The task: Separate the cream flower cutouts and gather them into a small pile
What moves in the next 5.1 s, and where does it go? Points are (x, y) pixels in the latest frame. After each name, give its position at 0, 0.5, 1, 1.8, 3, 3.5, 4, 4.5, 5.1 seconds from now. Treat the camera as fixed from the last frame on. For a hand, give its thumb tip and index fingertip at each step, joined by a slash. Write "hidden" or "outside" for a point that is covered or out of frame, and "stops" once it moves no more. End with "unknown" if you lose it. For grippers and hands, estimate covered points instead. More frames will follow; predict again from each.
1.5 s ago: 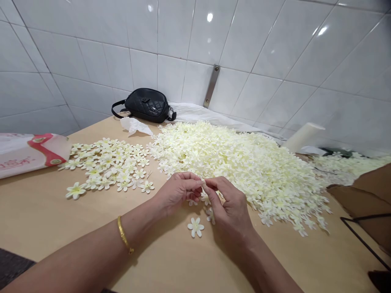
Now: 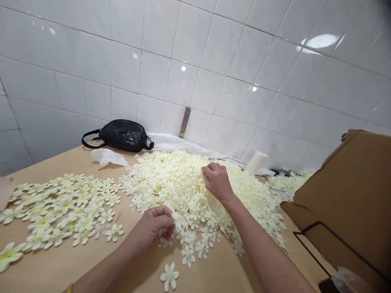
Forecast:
cream flower cutout: hidden hidden (178, 224) (179, 225) (184, 220) (201, 208) (219, 201) (224, 200) (198, 210)
left hand: (175, 221)/(170, 222) (178, 221)/(172, 224) (179, 223)/(176, 227) (180, 225)/(177, 228) (178, 228)/(176, 228) (176, 221)/(171, 224) (186, 189)/(184, 191) (197, 162)/(196, 162) (201, 207)/(202, 216)
right hand: (208, 173)/(202, 172) (190, 216)/(182, 213) (185, 226)/(173, 224) (186, 226)/(177, 234) (189, 221)/(185, 224) (201, 209)/(200, 211) (222, 198)/(219, 201) (227, 197)/(223, 200) (203, 216)/(194, 217)

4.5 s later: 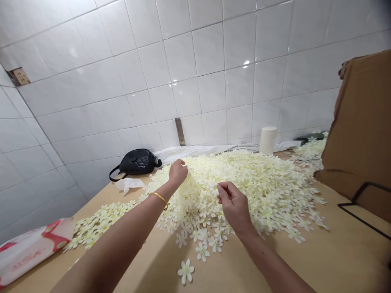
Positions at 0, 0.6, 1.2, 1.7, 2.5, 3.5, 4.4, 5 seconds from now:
cream flower cutout: (186, 271) (186, 271) (186, 271) (186, 271) (186, 271) (186, 271) outside (191, 292)
cream flower cutout: (218, 191) (192, 207) (192, 212) hidden hidden hidden hidden hidden
left hand: (190, 164)/(190, 165) (191, 203)/(197, 211) (194, 214)/(193, 220) (190, 204)/(189, 215) (190, 168)/(190, 165) (199, 164)/(194, 162) outside outside
right hand: (219, 188)/(218, 192) (199, 211)/(193, 213) (196, 207)/(198, 217) (205, 199)/(207, 208) (210, 197)/(208, 202) (213, 196)/(212, 198) outside outside

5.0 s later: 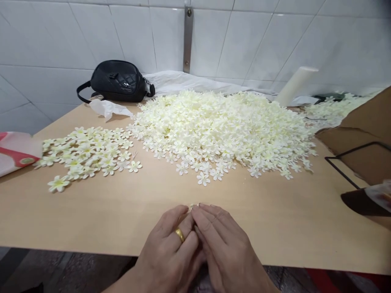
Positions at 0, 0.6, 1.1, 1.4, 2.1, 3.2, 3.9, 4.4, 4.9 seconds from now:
cream flower cutout: (194, 207) (199, 208) (199, 211) (193, 213) (200, 135) (189, 143) (188, 146) (200, 139) (219, 121)
left hand: (201, 248)/(213, 241) (195, 233)/(200, 227) (187, 222)/(194, 214) (186, 221)/(192, 216) (207, 132)/(207, 131) (194, 143)/(189, 147) (191, 135)/(187, 151) (193, 137)/(186, 146) (195, 140)/(189, 147)
right hand: (209, 237)/(189, 214) (210, 212)/(200, 199) (213, 210)/(204, 208) (198, 212)/(195, 207) (204, 126)/(205, 131) (197, 144)/(191, 143) (192, 144)/(189, 144) (205, 132)/(207, 139) (221, 117)/(219, 127)

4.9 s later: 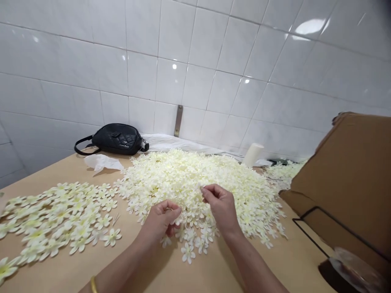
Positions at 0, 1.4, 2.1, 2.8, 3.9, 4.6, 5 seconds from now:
cream flower cutout: hidden (180, 213) (181, 207) (184, 214) (179, 209) (197, 201) (224, 172)
left hand: (183, 207)/(177, 213) (184, 219)/(182, 204) (181, 214)/(179, 205) (185, 221)/(183, 206) (181, 214)/(179, 209) (185, 209)/(179, 217) (184, 209)/(180, 215)
right hand: (204, 187)/(203, 194) (189, 215)/(184, 223) (189, 210)/(182, 208) (190, 210)/(185, 216) (185, 215)/(178, 209) (200, 200)/(195, 202) (225, 173)/(220, 172)

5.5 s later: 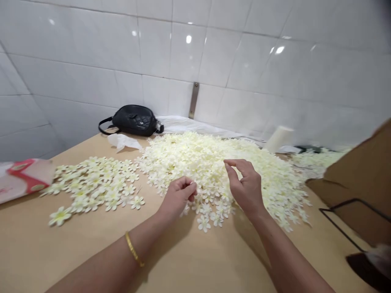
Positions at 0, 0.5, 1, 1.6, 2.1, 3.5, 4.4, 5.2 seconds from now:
cream flower cutout: hidden (194, 189) (195, 192) (210, 178) (200, 187) (232, 157) hidden hidden
left hand: (199, 185)/(195, 194) (196, 179)/(194, 193) (196, 181)/(197, 193) (199, 188)/(192, 193) (201, 186)/(198, 186) (198, 188)/(196, 186) (193, 188)/(191, 185) (194, 192)/(191, 184)
right hand: (228, 169)/(222, 165) (201, 188)/(193, 190) (201, 188)/(197, 195) (214, 178)/(212, 180) (205, 184)/(204, 186) (233, 159)/(228, 157) (201, 199)/(194, 207) (197, 193)/(192, 191)

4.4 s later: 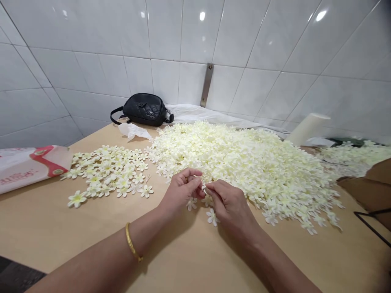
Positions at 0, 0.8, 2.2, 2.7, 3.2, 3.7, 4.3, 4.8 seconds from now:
cream flower cutout: (204, 186) (202, 180) (203, 186) (206, 188) (207, 187) (261, 152) hidden hidden
left hand: (204, 179)/(202, 176) (205, 183)/(201, 174) (205, 180)/(201, 188) (209, 189)/(207, 191) (206, 192)/(202, 191) (207, 181)/(200, 189) (206, 181)/(202, 188) (202, 177)/(201, 185)
right hand: (212, 191)/(204, 198) (208, 185)/(202, 181) (209, 186)/(201, 185) (213, 189)/(205, 192) (211, 185)/(210, 193) (265, 150)/(258, 155) (260, 147)/(253, 144) (206, 185)/(198, 185)

